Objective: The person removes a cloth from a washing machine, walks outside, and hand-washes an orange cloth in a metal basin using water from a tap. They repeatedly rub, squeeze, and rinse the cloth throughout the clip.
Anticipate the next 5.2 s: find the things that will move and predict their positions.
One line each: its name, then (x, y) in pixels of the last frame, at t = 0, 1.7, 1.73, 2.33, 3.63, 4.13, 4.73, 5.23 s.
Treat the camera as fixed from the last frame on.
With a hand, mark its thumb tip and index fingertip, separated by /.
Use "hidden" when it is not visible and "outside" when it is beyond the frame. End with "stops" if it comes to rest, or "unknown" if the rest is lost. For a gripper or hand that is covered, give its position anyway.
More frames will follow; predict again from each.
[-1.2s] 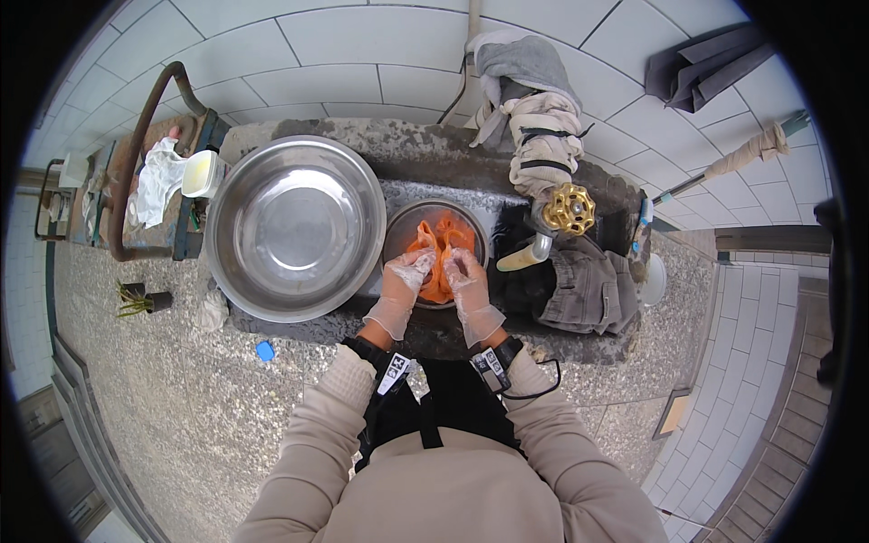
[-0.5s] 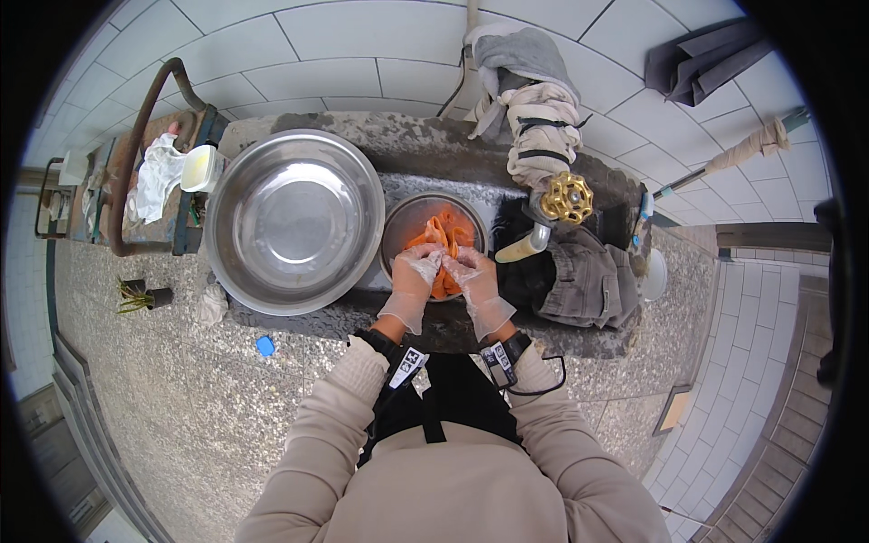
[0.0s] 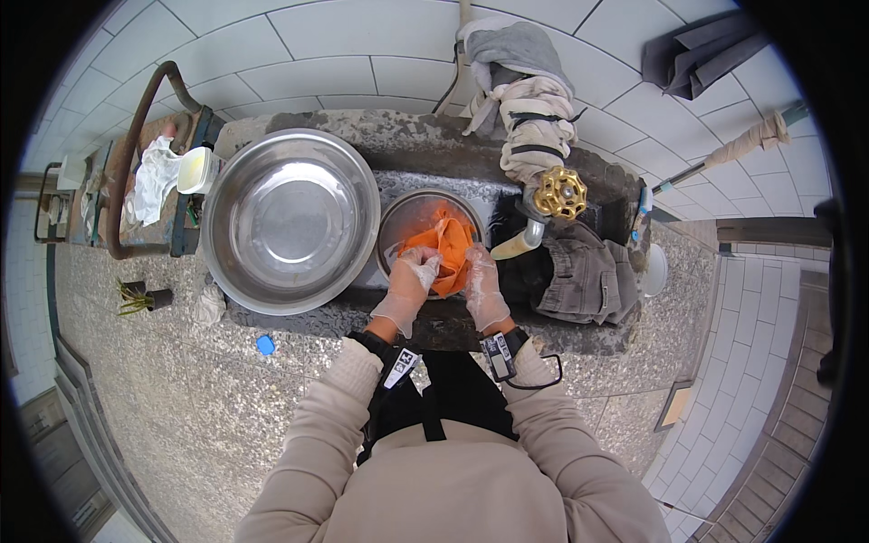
left hand: (438, 258)/(437, 258) (423, 229)/(434, 232) (417, 223)/(430, 225) (429, 244)/(430, 241) (412, 229)/(423, 231) (426, 240)/(437, 233) (422, 235)/(438, 237) (406, 233)/(424, 230)
right hand: (464, 247)/(459, 246) (438, 235)/(434, 240) (441, 236)/(436, 238) (460, 234)/(455, 227) (453, 231)/(447, 228) (421, 229)/(425, 237) (426, 226)/(424, 239) (456, 229)/(436, 230)

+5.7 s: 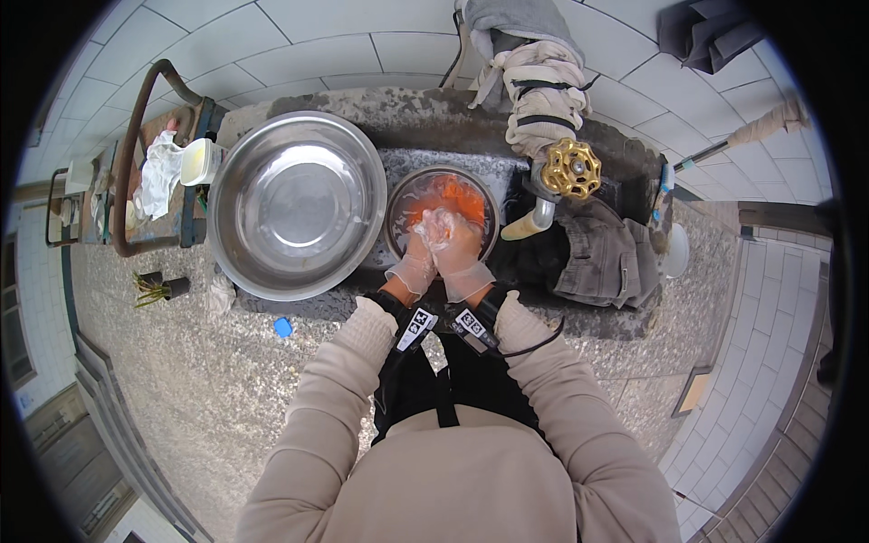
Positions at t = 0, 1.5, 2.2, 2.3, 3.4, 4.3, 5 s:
orange cloth: (447, 216) (442, 231) (450, 209) (452, 213) (447, 215) (435, 231) (451, 215)
left hand: (437, 217)/(452, 216) (426, 208)/(437, 203) (431, 213)/(451, 209) (433, 211)/(447, 208) (422, 212)/(444, 210) (409, 203)/(429, 201) (423, 221)/(441, 222)
right hand: (433, 212)/(437, 219) (461, 199)/(449, 205) (435, 209)/(440, 217) (435, 208)/(439, 216) (427, 218)/(434, 218) (454, 205)/(453, 203) (428, 203)/(430, 214)

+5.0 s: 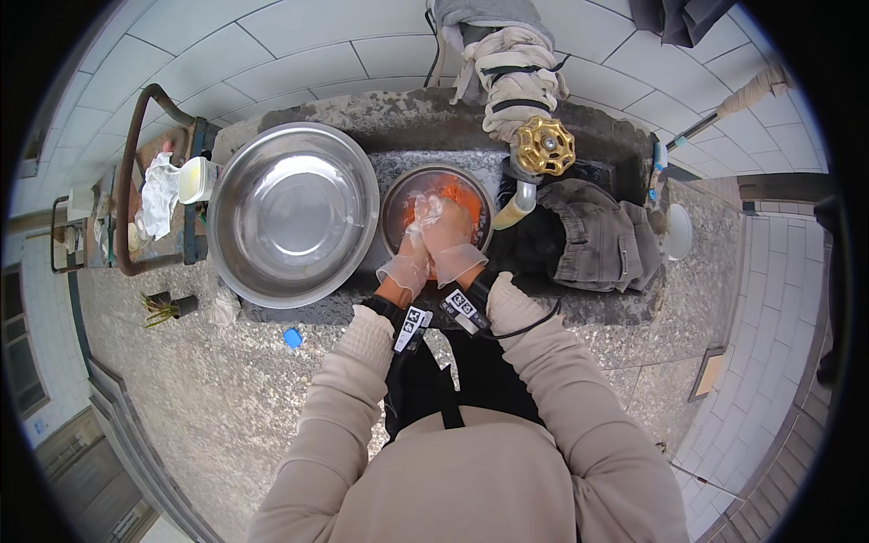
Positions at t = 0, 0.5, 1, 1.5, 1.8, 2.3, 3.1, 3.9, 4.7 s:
orange cloth: (444, 212) (431, 226) (439, 217) (442, 207) (437, 226) (435, 218) (429, 232) (434, 230) (427, 224)
left hand: (417, 220)/(435, 219) (384, 198)/(418, 198) (404, 211)/(428, 205) (419, 212)/(437, 214) (408, 203)/(422, 204) (416, 204)/(434, 202) (411, 219)/(416, 209) (403, 213)/(425, 210) (394, 221)/(414, 212)
right hand: (419, 201)/(423, 212) (448, 216)/(442, 215) (403, 225)/(419, 224) (426, 204)/(430, 214) (459, 194)/(454, 197) (424, 199)/(430, 215) (446, 211)/(437, 206) (453, 198)/(451, 199) (428, 249)/(427, 241)

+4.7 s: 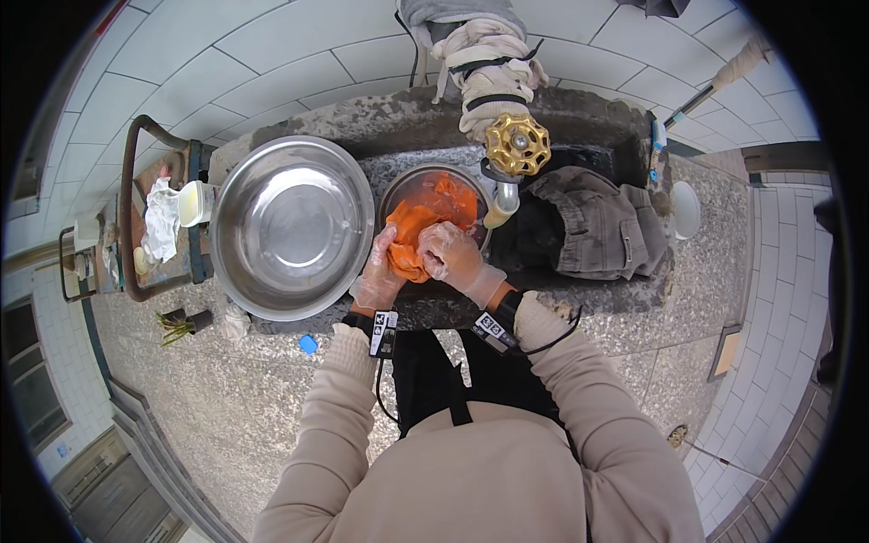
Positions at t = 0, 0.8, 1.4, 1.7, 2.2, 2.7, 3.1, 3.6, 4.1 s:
orange cloth: (422, 227) (432, 231) (437, 216) (444, 214) (433, 240) (445, 214) (442, 224) (432, 223) (443, 232)
left hand: (389, 227)/(409, 215) (432, 252)/(421, 227) (410, 227)/(422, 223) (420, 223)/(436, 224) (407, 220)/(423, 217) (414, 220)/(429, 214) (416, 217)/(430, 214) (406, 205)/(418, 201) (424, 232)/(432, 227)
right hand: (426, 252)/(423, 244) (442, 209)/(437, 218) (414, 230)/(423, 232) (415, 212)/(421, 227) (465, 206)/(450, 203) (418, 219)/(428, 224) (422, 208)/(423, 220) (443, 211)/(438, 209) (461, 217)/(447, 211)

